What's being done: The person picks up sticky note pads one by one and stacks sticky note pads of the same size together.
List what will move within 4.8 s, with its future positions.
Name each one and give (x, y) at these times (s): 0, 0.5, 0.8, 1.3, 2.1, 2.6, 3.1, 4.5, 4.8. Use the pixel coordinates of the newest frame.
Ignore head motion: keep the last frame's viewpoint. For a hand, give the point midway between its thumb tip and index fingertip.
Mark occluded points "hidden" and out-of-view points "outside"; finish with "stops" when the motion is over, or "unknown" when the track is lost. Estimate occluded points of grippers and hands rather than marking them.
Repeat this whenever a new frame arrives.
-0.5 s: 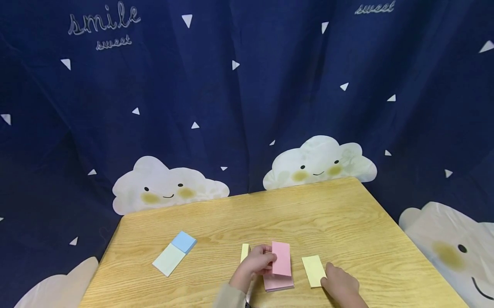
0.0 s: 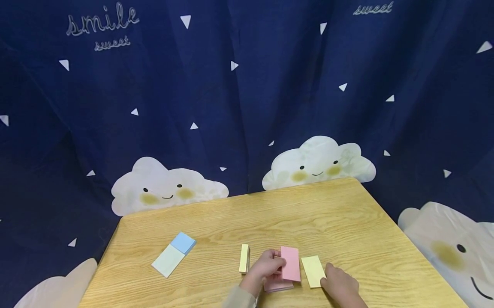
pink rectangular sticky note pad: (290, 264) (295, 267) (297, 268) (300, 269) (311, 270) stops
left hand: (287, 261) (293, 263) (295, 264) (297, 266) (308, 267) (315, 269) (318, 274) (303, 261) (286, 252)

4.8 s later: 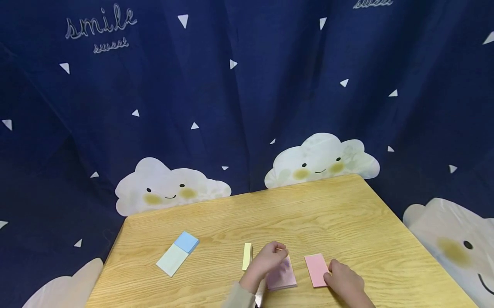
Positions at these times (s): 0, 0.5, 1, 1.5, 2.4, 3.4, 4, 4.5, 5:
left hand: (289, 250) (255, 241) (235, 242) (214, 244) (170, 265) (171, 264) (177, 271) (171, 274) (175, 272)

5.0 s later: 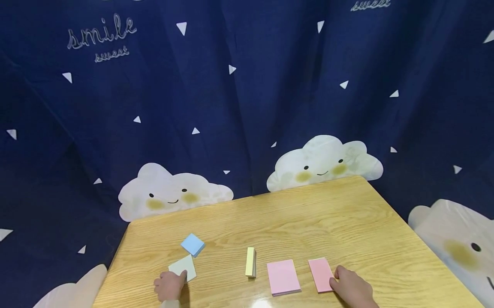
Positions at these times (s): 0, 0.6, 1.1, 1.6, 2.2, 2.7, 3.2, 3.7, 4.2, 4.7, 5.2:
pale green square sticky note pad: (183, 269) (188, 273) (188, 275) (188, 275) (188, 275) (195, 272) (203, 268) (212, 263) (217, 259) (224, 256) (232, 255)
left hand: (178, 277) (185, 280) (183, 282) (178, 282) (182, 281) (187, 277) (197, 269) (205, 265) (209, 262) (216, 257) (225, 256)

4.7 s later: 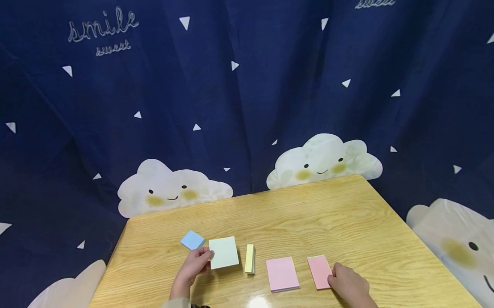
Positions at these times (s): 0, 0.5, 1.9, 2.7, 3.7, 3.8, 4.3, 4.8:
pale green square sticky note pad: (224, 252) (232, 251) (263, 250) (270, 249) (294, 258) (296, 258) (306, 264) (313, 267)
left hand: (216, 253) (224, 253) (255, 248) (262, 248) (285, 256) (287, 257) (297, 262) (305, 265)

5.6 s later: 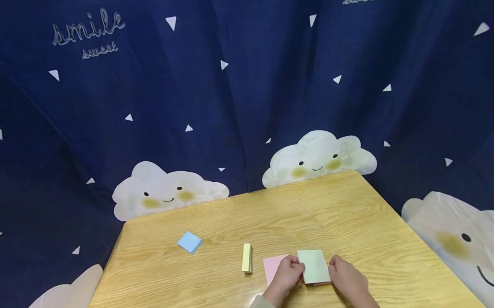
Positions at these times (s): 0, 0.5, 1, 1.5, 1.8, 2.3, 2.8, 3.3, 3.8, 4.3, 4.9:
pale green square sticky note pad: (313, 266) (299, 261) (286, 263) (279, 268) stops
left hand: (305, 264) (291, 261) (279, 263) (271, 268) (269, 271) (269, 271) (268, 271) (256, 258) (242, 253) (224, 250) (201, 250)

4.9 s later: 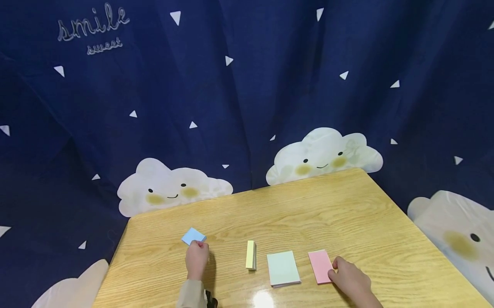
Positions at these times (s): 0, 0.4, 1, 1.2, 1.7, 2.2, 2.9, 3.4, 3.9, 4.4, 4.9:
small blue sticky note pad: (194, 238) (194, 238) (193, 238) (193, 238) (200, 245) (199, 245) (204, 245) (209, 245) (213, 248) (217, 251) (218, 252)
left hand: (205, 247) (197, 248) (203, 244) (204, 246) (200, 248) (196, 253) (202, 249) (207, 250) (210, 252) (216, 249) (218, 251)

